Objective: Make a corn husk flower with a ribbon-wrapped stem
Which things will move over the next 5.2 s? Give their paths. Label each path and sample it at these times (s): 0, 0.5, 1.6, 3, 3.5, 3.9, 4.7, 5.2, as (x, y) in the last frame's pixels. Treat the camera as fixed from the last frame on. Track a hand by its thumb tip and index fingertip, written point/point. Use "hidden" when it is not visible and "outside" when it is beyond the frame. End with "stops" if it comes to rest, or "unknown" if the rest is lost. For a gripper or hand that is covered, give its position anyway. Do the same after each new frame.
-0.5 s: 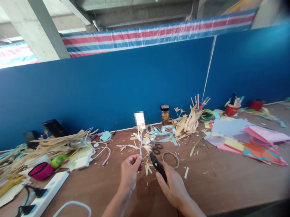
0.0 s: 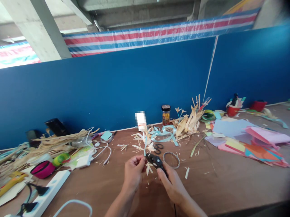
black hot glue gun: (156, 162) (156, 163) (156, 165) (199, 152) (180, 156) (175, 162) (197, 147) (195, 145)
corn husk flower with blue ribbon-wrapped stem: (145, 145) (148, 145) (149, 147) (129, 142) (133, 142) (135, 143) (140, 142) (140, 142)
thin roll of tape: (171, 160) (171, 160) (171, 160) (171, 160) (171, 160) (171, 160) (189, 150) (194, 153)
left hand: (146, 157)/(147, 159) (147, 157)/(148, 159) (147, 159)/(148, 162) (130, 154)/(129, 154) (134, 154)/(132, 154) (136, 154)/(134, 154) (141, 155)/(140, 155) (141, 154)/(140, 154)
right hand: (160, 168)/(156, 167) (159, 169)/(155, 166) (159, 172)/(155, 166) (199, 159)/(200, 153) (187, 163)/(185, 154) (183, 169)/(180, 163) (203, 154)/(202, 149) (202, 152)/(201, 147)

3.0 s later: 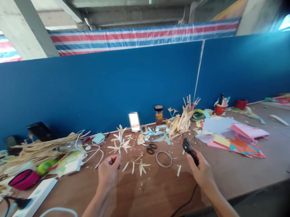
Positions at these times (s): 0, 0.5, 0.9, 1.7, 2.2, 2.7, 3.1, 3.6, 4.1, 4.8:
black hot glue gun: (189, 149) (172, 155) (167, 161) (187, 145) (185, 143) (184, 148) stops
corn husk flower with blue ribbon-wrapped stem: (121, 144) (125, 144) (127, 144) (132, 144) (132, 143) (132, 144) (138, 145) (139, 146) (147, 147) (150, 149)
thin roll of tape: (164, 159) (164, 159) (164, 159) (179, 148) (184, 151) stops
left hand: (122, 156)/(121, 156) (126, 156)/(125, 156) (128, 156)/(127, 156) (133, 156)/(132, 156) (133, 155)/(132, 155) (133, 155)/(133, 156) (138, 157)/(139, 159) (140, 158)/(140, 160) (147, 160)/(148, 163) (149, 163)/(150, 166)
right hand: (189, 156)/(190, 150) (178, 161)/(176, 153) (175, 168)/(172, 162) (193, 152)/(192, 147) (191, 149)/(191, 145) (188, 151)/(190, 148) (155, 160)/(153, 160) (152, 163)/(153, 169) (150, 159)/(147, 161) (150, 160)/(148, 164)

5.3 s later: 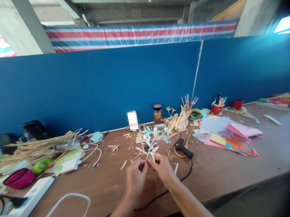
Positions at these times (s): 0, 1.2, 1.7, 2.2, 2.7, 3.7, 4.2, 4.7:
corn husk flower with blue ribbon-wrapped stem: (149, 149) (150, 149) (147, 149) (150, 151) (140, 145) (132, 145) (132, 145) (136, 144)
left hand: (148, 162)/(149, 167) (150, 161)/(150, 166) (148, 160)/(148, 163) (148, 164)/(150, 169) (141, 157)/(141, 156) (134, 157)/(134, 154) (136, 156)/(133, 151) (139, 159)/(139, 156)
right hand: (148, 158)/(146, 163) (149, 158)/(149, 161) (151, 158)/(148, 158) (148, 161)/(149, 164) (144, 158)/(143, 156) (134, 162)/(135, 164) (136, 161)/(137, 165) (138, 160)/(142, 160)

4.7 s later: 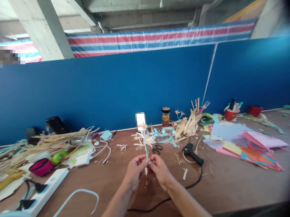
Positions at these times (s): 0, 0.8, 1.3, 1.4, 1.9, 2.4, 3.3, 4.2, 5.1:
corn husk flower with blue ribbon-wrapped stem: (145, 145) (151, 146) (151, 146) (151, 146) (151, 146) (150, 146) (150, 146) (146, 148) (149, 148)
left hand: (148, 160)/(148, 157) (154, 164)/(151, 166) (153, 163)/(153, 166) (153, 163)/(152, 166) (152, 161)/(152, 165) (152, 163)/(153, 167) (151, 163)/(152, 170) (148, 163)/(148, 168) (149, 164)/(150, 168)
right hand: (148, 160)/(151, 161) (151, 154)/(151, 159) (151, 154)/(151, 160) (150, 154)/(151, 160) (150, 154)/(151, 160) (149, 155)/(151, 161) (149, 156)/(150, 161) (149, 157)/(147, 159) (150, 155)/(150, 158)

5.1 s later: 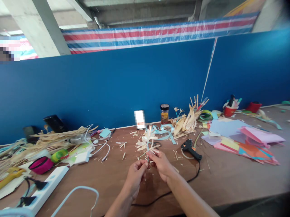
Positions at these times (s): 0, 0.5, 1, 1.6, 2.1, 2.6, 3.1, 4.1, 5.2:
left hand: (147, 161)/(148, 164) (149, 163)/(152, 167) (150, 166)/(150, 170) (138, 159)/(141, 161) (150, 159)/(153, 160) (153, 165)/(154, 163) (153, 165)/(152, 162) stops

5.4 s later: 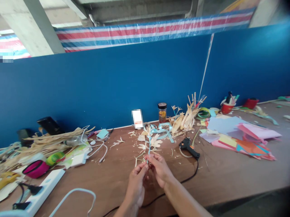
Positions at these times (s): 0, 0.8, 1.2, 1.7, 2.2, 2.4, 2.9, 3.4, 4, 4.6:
black hot glue gun: (188, 147) (188, 147) (188, 146) (206, 139) (199, 133) (200, 129) (164, 163) (161, 162) stops
corn husk flower with blue ribbon-wrapped stem: (150, 145) (143, 145) (141, 146) (141, 146) (142, 146) (141, 146) (144, 146) (146, 147) stops
thin roll of tape: (187, 151) (187, 151) (187, 151) (203, 152) (192, 151) (185, 152) (188, 152) stops
left hand: (149, 166)/(149, 163) (144, 163)/(143, 161) (141, 164)/(141, 162) (139, 161)/(140, 161) (140, 161)/(141, 162) (140, 161)/(141, 162) (141, 159)/(143, 164) (144, 161)/(145, 162) stops
right hand: (148, 156)/(147, 158) (193, 154)/(192, 149) (191, 151)/(191, 147) (207, 144)/(203, 143) (198, 139)/(198, 140) (203, 137)/(194, 138) (171, 165)/(162, 168) (169, 164)/(159, 169) stops

